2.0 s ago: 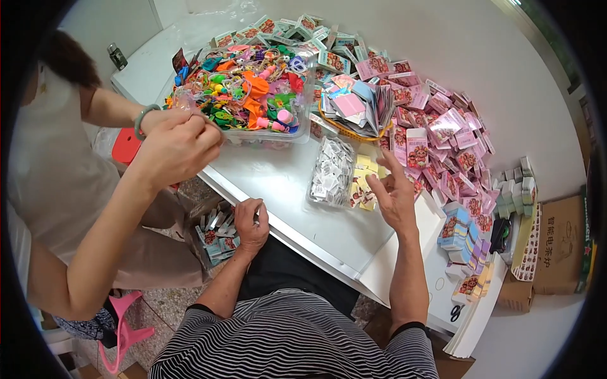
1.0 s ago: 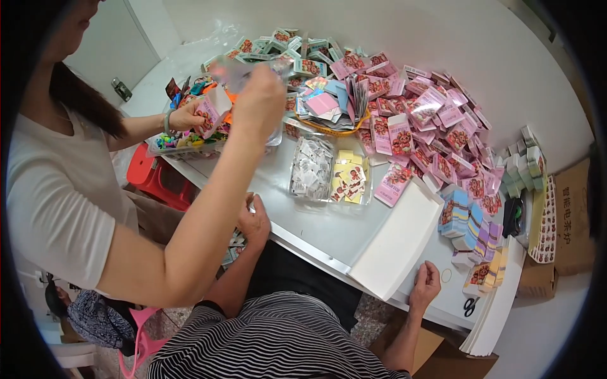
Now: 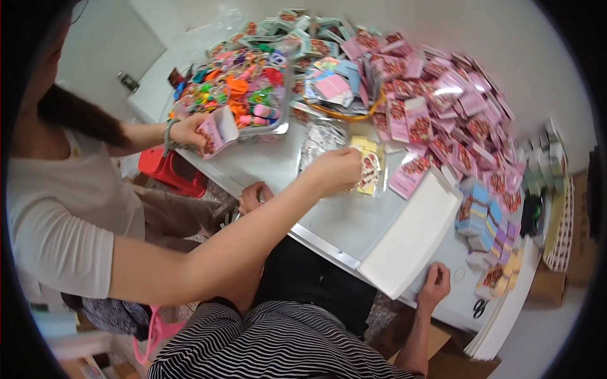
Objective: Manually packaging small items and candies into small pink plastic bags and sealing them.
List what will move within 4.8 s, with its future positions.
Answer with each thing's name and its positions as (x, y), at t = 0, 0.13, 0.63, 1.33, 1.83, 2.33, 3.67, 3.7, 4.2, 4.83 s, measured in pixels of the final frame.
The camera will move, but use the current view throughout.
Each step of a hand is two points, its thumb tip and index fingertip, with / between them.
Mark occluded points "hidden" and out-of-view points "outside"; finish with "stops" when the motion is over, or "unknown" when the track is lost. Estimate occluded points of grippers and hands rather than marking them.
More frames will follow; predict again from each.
left hand: (293, 188)/(290, 182) (353, 177)/(351, 173) (346, 148)/(346, 145) (309, 149)/(307, 145) (294, 188)/(287, 188) (338, 159)/(328, 162) (261, 171)/(254, 166) (266, 178)/(260, 174) (258, 178)/(253, 172) (267, 186)/(265, 183)

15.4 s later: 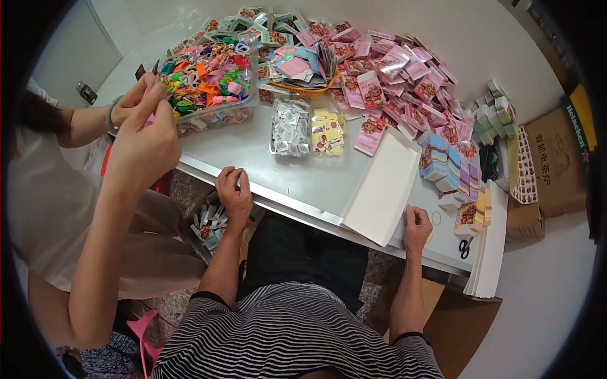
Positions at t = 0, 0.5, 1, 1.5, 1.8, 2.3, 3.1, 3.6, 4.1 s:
closed pink cartoon box: hidden hidden hidden hidden (260, 166) (240, 147) (237, 148) (238, 148) (244, 146)
pink cartoon box with open white flap: (371, 91) (371, 91) (371, 91) (371, 92) (379, 93) (383, 97) (377, 97) (362, 102) (362, 102)
left hand: (244, 174)/(241, 171) (240, 177)/(239, 172) (238, 184)/(242, 181) (241, 180)/(238, 165) (249, 171)/(251, 142) (230, 149)/(225, 145) (229, 151)/(222, 152) (230, 151)/(218, 150) (241, 152)/(231, 147)
right hand: (409, 208)/(408, 209) (402, 157)/(403, 155) (384, 107)/(394, 107) (377, 102)/(386, 108) (385, 105)/(391, 109) (389, 117)/(389, 120) (377, 113)/(377, 116) (385, 131)/(391, 127) (393, 154)/(397, 150)

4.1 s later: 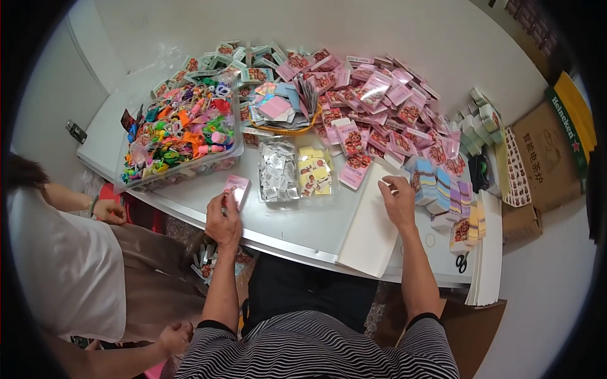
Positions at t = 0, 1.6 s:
closed pink cartoon box: (235, 191) (223, 193)
left hand: (233, 197)/(222, 193) (358, 184)/(353, 165)
right hand: (382, 185)/(385, 180) (400, 232)/(399, 232)

